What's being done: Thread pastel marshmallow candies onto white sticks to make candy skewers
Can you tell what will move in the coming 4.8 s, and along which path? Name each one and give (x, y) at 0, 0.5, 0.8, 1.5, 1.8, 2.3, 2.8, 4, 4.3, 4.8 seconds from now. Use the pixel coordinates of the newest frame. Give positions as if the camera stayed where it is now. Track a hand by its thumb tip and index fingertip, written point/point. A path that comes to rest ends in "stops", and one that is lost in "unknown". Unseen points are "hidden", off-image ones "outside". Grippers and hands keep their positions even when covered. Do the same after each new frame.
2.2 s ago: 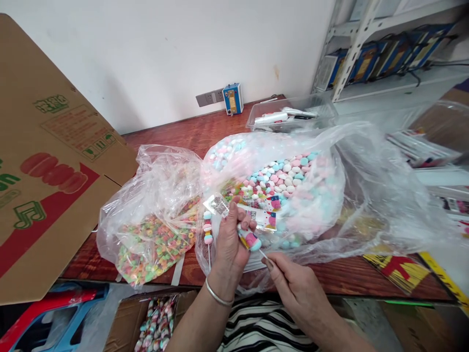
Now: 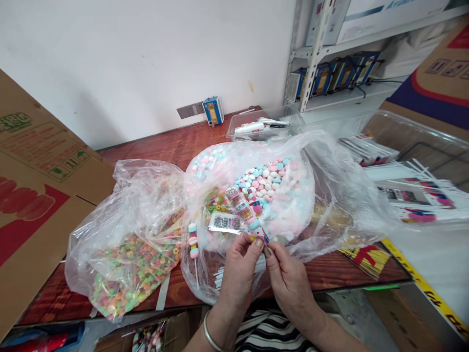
pastel marshmallow candy skewer: (245, 211) (239, 216) (238, 214) (237, 219) (232, 227) (234, 223) (231, 219) (269, 233) (256, 223) (275, 220)
clear printed candy wrapper: (245, 211) (239, 215) (237, 213) (235, 217) (229, 225) (232, 220) (229, 217) (269, 231) (257, 221) (277, 218)
gold twist tie: hidden hidden hidden hidden hidden hidden hidden (278, 254) (274, 241) (257, 233)
left hand: (260, 238)/(261, 238) (259, 242)/(253, 241) (249, 240)/(247, 241) (253, 241)/(250, 238) (252, 248)/(248, 241) (250, 247)/(250, 241) (255, 247)/(251, 244) (272, 257)/(277, 256) (258, 244)/(262, 246) (254, 240)/(263, 245)
right hand: (268, 251)/(261, 255) (264, 253)/(262, 264) (262, 254)/(257, 264) (257, 240)/(256, 246) (254, 247)/(257, 252) (254, 249)/(254, 261) (316, 258)/(303, 253) (285, 253)/(280, 241) (286, 252)/(283, 257) (264, 241)/(266, 252)

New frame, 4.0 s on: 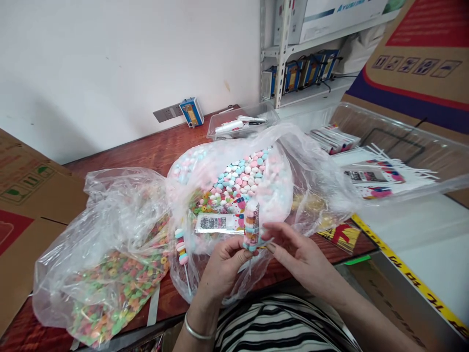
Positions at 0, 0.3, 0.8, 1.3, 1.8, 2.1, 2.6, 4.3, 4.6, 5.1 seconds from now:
pastel marshmallow candy skewer: (251, 227) (240, 220) (258, 214) (260, 215) (250, 213) (251, 211) (250, 211) (243, 283) (244, 235) (206, 260)
clear printed candy wrapper: (251, 225) (240, 218) (259, 212) (261, 213) (252, 211) (253, 208) (251, 208) (243, 285) (244, 233) (204, 251)
gold twist tie: (262, 246) (257, 234) (242, 229) (243, 228) (245, 232) (246, 233) (245, 234) (246, 236) (249, 242) (215, 294)
left hand: (256, 250)/(261, 248) (244, 240)/(247, 241) (239, 237)/(248, 240) (242, 237)/(248, 240) (243, 232)/(244, 230) (245, 231)/(247, 230) (242, 234)/(249, 235) (204, 264)/(260, 242) (208, 257)/(250, 248) (186, 275)/(226, 254)
right hand: (268, 244)/(263, 233) (269, 243)/(267, 248) (249, 236)/(252, 246) (250, 234)/(258, 247) (248, 233)/(249, 243) (248, 231)/(253, 230) (249, 234)/(251, 246) (246, 243)/(253, 249) (251, 241)/(255, 246) (235, 290)/(229, 285)

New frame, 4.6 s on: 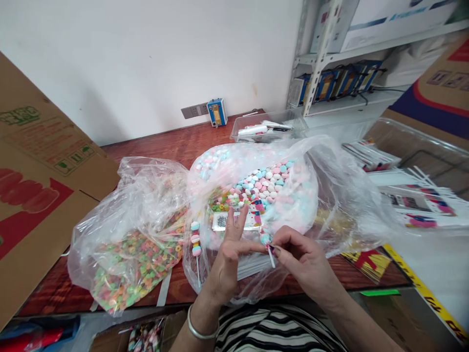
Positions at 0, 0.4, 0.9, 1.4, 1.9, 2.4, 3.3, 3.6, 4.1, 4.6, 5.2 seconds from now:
pastel marshmallow candy skewer: (265, 239) (227, 255) outside hidden hidden hidden hidden hidden hidden hidden hidden
clear printed candy wrapper: (265, 237) (226, 246) outside hidden hidden hidden hidden hidden hidden hidden hidden
gold twist tie: (270, 246) (233, 289) hidden hidden hidden hidden hidden hidden hidden hidden hidden
clear printed candy wrapper: (236, 222) (236, 222) (236, 222) (235, 221) (236, 223) (247, 223) (243, 239) (242, 230) (243, 228) (247, 230) (251, 233)
left hand: (234, 253)/(271, 253) (217, 265)/(251, 253) outside (218, 292)/(223, 281) (277, 248)/(284, 243) (246, 222)/(245, 220) (242, 227)/(235, 228) (240, 222)/(239, 227) (233, 223)/(234, 228) (244, 224)/(242, 221) (250, 226)/(246, 225)
right hand: (272, 246)/(276, 252) (250, 291)/(245, 284) (241, 253)/(238, 249) (250, 219)/(249, 212) (259, 207)/(249, 199) (259, 228)/(262, 227) (266, 231)/(268, 246) (276, 230)/(273, 225) (266, 241)/(268, 234) (270, 240)/(262, 236) (267, 232)/(261, 233)

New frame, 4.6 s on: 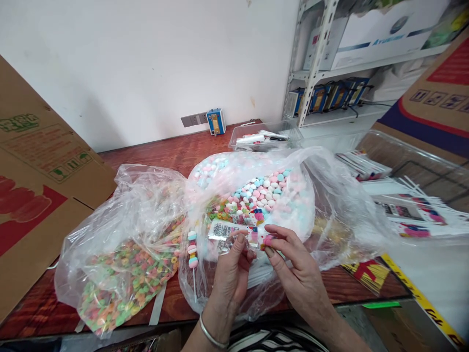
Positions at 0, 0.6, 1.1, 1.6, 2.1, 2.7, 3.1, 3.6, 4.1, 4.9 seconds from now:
clear printed candy wrapper: (245, 241) (249, 244) (238, 240) (240, 242) (238, 244) (237, 244) (241, 239) (242, 238) (241, 242) (133, 262)
left hand: (242, 234)/(241, 231) (249, 237)/(244, 234) (239, 232)/(240, 230) (241, 234)/(238, 232) (239, 234)/(239, 231) (235, 233)/(236, 233) (238, 233)/(235, 231) (239, 234)/(240, 230) (240, 237)/(238, 234) (128, 257)/(127, 258)
right hand: (269, 250)/(261, 247) (266, 243)/(259, 244) (254, 253)/(252, 256) (258, 244)/(248, 247) (251, 250)/(253, 252) (250, 258)/(241, 254) (252, 255)/(249, 244) (255, 249)/(251, 235) (250, 253)/(247, 242) (215, 277)/(211, 284)

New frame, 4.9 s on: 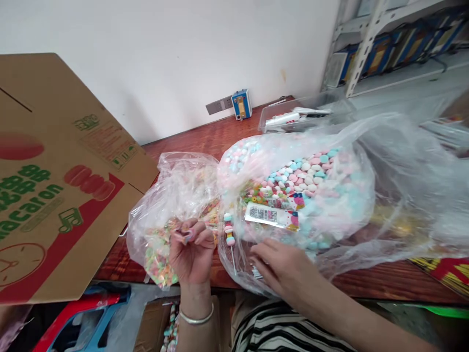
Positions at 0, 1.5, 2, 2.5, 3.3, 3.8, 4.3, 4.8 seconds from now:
clear printed candy wrapper: (183, 235) (334, 179) (350, 190) (348, 202) (353, 211) (348, 209) (344, 210) (351, 211)
pastel marshmallow candy skewer: (229, 230) (346, 225) (380, 235) (437, 253) (443, 258) (389, 251) (375, 246) (376, 243)
left hand: (181, 230)/(179, 231) (350, 177)/(341, 178) (332, 176)/(336, 178) (341, 187)/(335, 188) (367, 207)/(360, 204) (362, 196)/(360, 193) (357, 197)/(356, 204) (366, 201)/(371, 217)
right hand: (256, 256)/(252, 262) (386, 273)/(384, 272) unknown

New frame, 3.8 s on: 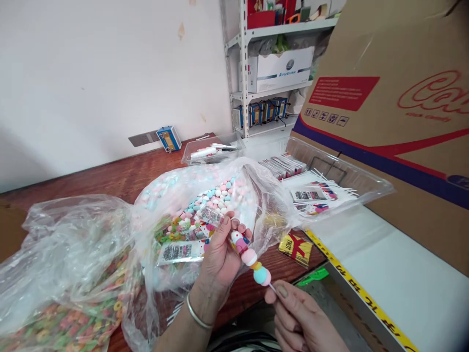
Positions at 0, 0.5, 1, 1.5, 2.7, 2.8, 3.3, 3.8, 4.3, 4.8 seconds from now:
clear printed candy wrapper: (225, 229) (227, 229) (229, 229) (224, 233) (231, 228) (232, 223) (229, 217) (239, 232) (230, 230) (231, 230)
pastel marshmallow candy skewer: (248, 255) (245, 253) (245, 250) (241, 254) (248, 245) (252, 243) (250, 242) (257, 246) (251, 244) (251, 243)
left hand: (230, 217)/(231, 214) (231, 217)/(234, 222) (234, 220)/(241, 230) (225, 211)/(227, 210) (231, 220)/(239, 220) (239, 225)/(240, 218) (248, 233)/(242, 220) (245, 228)/(242, 222) (233, 223)/(236, 225) (235, 224)/(238, 224)
right hand: (277, 283)/(267, 302) (270, 291)/(266, 281) (264, 284)/(261, 277) (268, 288)/(262, 281) (266, 276)/(262, 277) (272, 272)/(267, 275) (274, 270)/(271, 276) (279, 265)/(277, 278) (276, 261)/(270, 273) (273, 265)/(267, 268)

